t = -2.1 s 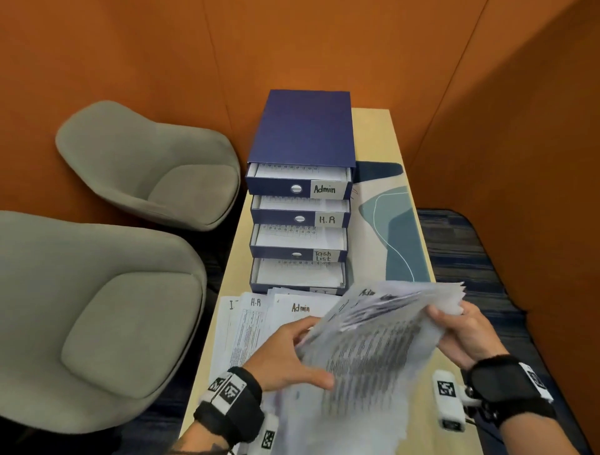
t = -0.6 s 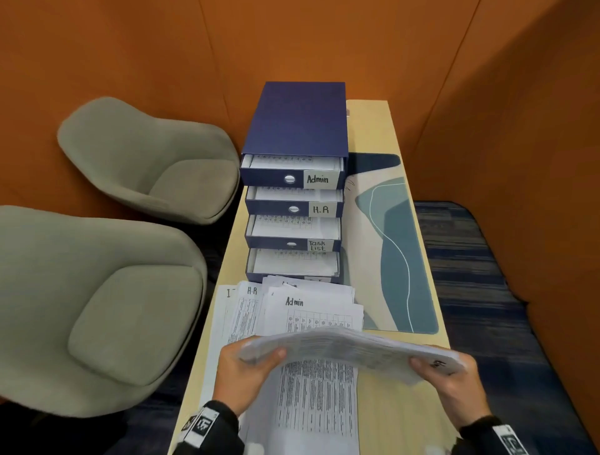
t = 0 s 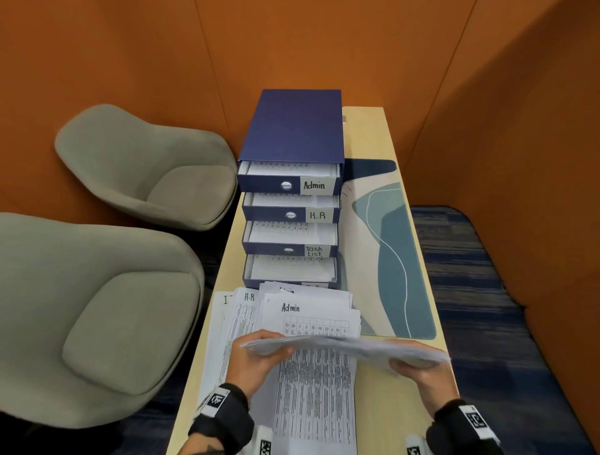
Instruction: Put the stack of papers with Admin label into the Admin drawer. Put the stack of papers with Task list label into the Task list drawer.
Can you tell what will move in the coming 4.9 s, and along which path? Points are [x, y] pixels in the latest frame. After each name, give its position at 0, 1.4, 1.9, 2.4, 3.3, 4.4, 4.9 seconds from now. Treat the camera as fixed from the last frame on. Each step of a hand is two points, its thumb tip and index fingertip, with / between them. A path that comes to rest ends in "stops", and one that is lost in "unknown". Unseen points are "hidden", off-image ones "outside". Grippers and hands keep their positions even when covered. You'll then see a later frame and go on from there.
stack of papers labeled Admin: [345, 350] [314, 259] [321, 201] [298, 179] [289, 169] stops
single sheet labeled Admin: [314, 385] [314, 385] [314, 385] [314, 385] [318, 376] [383, 414] [418, 426]
left hand: [293, 353]/[284, 343] [264, 254]/[273, 246] [240, 183]/[261, 186] [215, 162]/[243, 174] [289, 331]/[267, 313] [275, 340]/[253, 325] [296, 363]/[295, 343]
right hand: [391, 367]/[391, 349] [340, 260]/[343, 237] [341, 206]/[326, 197] [318, 171]/[314, 168] [341, 321]/[347, 322] [406, 377]/[404, 365] [434, 388]/[439, 388]

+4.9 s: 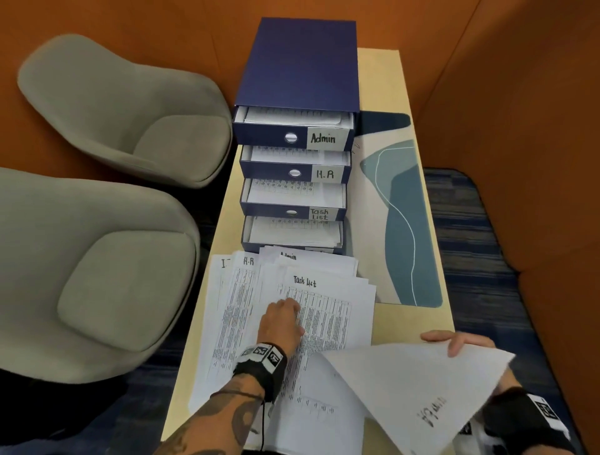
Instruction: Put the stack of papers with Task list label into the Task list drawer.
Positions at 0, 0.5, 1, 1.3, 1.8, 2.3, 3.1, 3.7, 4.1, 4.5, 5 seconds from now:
single sheet labeled Admin: [419, 389] [365, 264] [298, 162] [292, 135] [287, 126] [292, 128] [280, 116] [273, 116] [296, 117] stops
stack of papers labeled Task list: [319, 342] [319, 342] [319, 342] [319, 342] [319, 342] [319, 342] [319, 342] [272, 303] [297, 305] [389, 344] [420, 351]
left hand: [298, 328]/[297, 308] [324, 255]/[316, 270] [247, 167]/[253, 178] [241, 143]/[235, 151] [223, 117]/[226, 123] [224, 144]/[238, 171] [294, 300]/[280, 285] [285, 300]/[282, 306] [300, 307]/[297, 299] [307, 309]/[278, 284] [277, 297]/[271, 301]
right hand: [442, 358]/[448, 358] [417, 206]/[413, 197] [351, 174]/[345, 175] [352, 141]/[340, 147] [330, 142]/[337, 124] [327, 133]/[335, 113] [318, 124]/[307, 120] [287, 132]/[292, 108] [352, 298]/[366, 277] [417, 338]/[419, 325] [451, 353]/[443, 331]

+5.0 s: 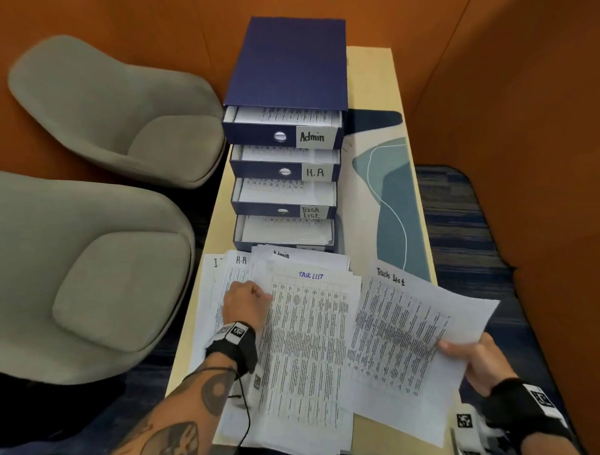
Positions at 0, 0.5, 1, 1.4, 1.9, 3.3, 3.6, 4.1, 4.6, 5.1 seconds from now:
stack of papers labeled Task list: [405, 345] [360, 352] [355, 362] [350, 363] [365, 358] [349, 360] [372, 360] [348, 373] [336, 364] [338, 368]
left hand: [269, 295]/[263, 299] [273, 300]/[256, 295] [236, 305]/[235, 305] [303, 315]/[298, 302] [287, 314]/[251, 296] [313, 310]/[312, 335] [267, 298]/[244, 289] [284, 304]/[279, 294] [284, 294]/[275, 294] [297, 286]/[291, 285]
right hand: [440, 348]/[433, 326] [393, 334]/[392, 322] [399, 347]/[394, 333] [385, 339]/[381, 323] [397, 334]/[421, 293] [385, 321]/[386, 304] [417, 341]/[415, 310] [398, 333]/[402, 316] [393, 335]/[394, 312] [385, 324]/[387, 303]

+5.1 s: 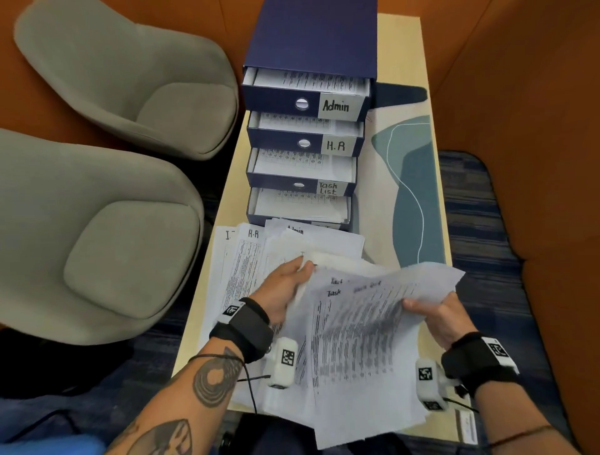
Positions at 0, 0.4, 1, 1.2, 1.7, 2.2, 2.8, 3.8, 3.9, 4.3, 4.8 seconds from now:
stack of papers labeled Task list: [364, 342] [385, 347] [398, 344] [397, 342] [394, 336] [379, 330] [384, 332] [394, 343] [393, 346] [373, 341] [374, 325]
left hand: [313, 262]/[304, 261] [291, 275]/[270, 262] [300, 272]/[273, 257] [288, 268]/[280, 269] [261, 258]/[260, 260] [311, 271]/[311, 269] [273, 260]/[259, 261] [281, 261]/[276, 262] [285, 265]/[278, 263] [310, 271]/[294, 244] [288, 241]/[284, 246]
right hand: [401, 304]/[402, 284] [426, 322]/[424, 301] [434, 320]/[438, 302] [434, 316]/[438, 301] [443, 307]/[448, 295] [422, 287]/[427, 276] [419, 293]/[426, 280] [435, 307]/[437, 291] [435, 307]/[437, 291] [411, 305]/[417, 268] [431, 306]/[434, 304]

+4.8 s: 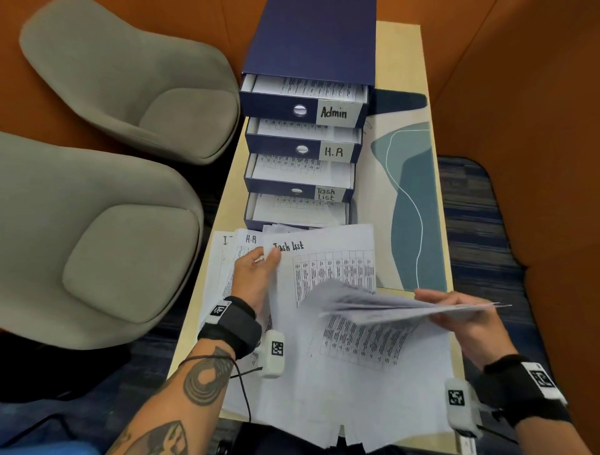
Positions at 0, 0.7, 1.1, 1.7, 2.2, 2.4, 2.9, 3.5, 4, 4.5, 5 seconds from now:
stack of papers labeled Task list: [370, 333] [392, 343] [424, 266] [380, 270] [362, 281] [363, 267] [370, 290] [366, 266] [350, 262] [295, 250] [290, 209]
left hand: [285, 247]/[281, 252] [311, 278]/[300, 278] [342, 317]/[336, 296] [307, 274]/[301, 259] [308, 296]/[300, 282] [311, 291]/[301, 277] [303, 288]/[290, 273] [307, 280]/[292, 262] [307, 277]/[294, 266] [272, 279]/[256, 284] [264, 238]/[271, 239]
right hand: [429, 315]/[432, 312] [442, 314]/[438, 288] [473, 279]/[477, 257] [450, 304]/[455, 283] [430, 303]/[434, 283] [436, 296]/[437, 285] [438, 292]/[440, 276] [426, 278]/[433, 262] [406, 281]/[411, 273] [320, 274]/[323, 255] [342, 214]/[339, 215]

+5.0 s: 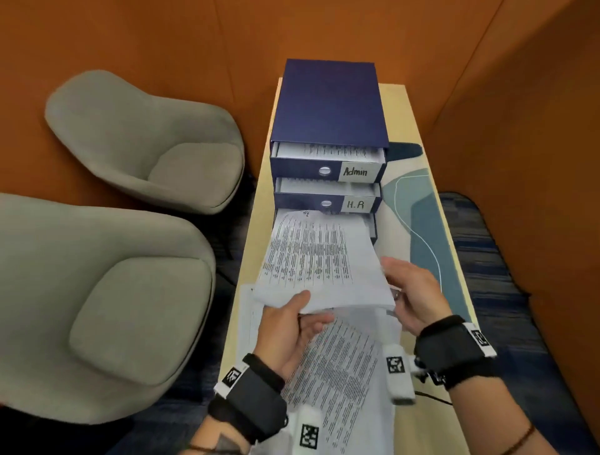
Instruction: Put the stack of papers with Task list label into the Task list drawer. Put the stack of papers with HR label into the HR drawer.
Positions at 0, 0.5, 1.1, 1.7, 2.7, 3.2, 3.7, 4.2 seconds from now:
stack of papers labeled Task list: [321, 261] [332, 238] [322, 222] stops
stack of papers labeled HR: [336, 375] [336, 375] [337, 380] [351, 400] [381, 414] [391, 414] [380, 421] [399, 412]
left hand: [310, 295]/[314, 294] [334, 261]/[341, 259] [312, 342]/[296, 334] [324, 368]/[313, 362] [320, 353]/[312, 361] [326, 330]/[303, 330] [325, 351]/[315, 368] [323, 346]/[303, 321]
right hand: [378, 266]/[373, 266] [415, 381]/[412, 373] [377, 365]/[392, 370] [393, 382]/[414, 374] [434, 398]/[435, 383] [443, 394]/[455, 382] [445, 387]/[441, 379] [446, 382]/[466, 367]

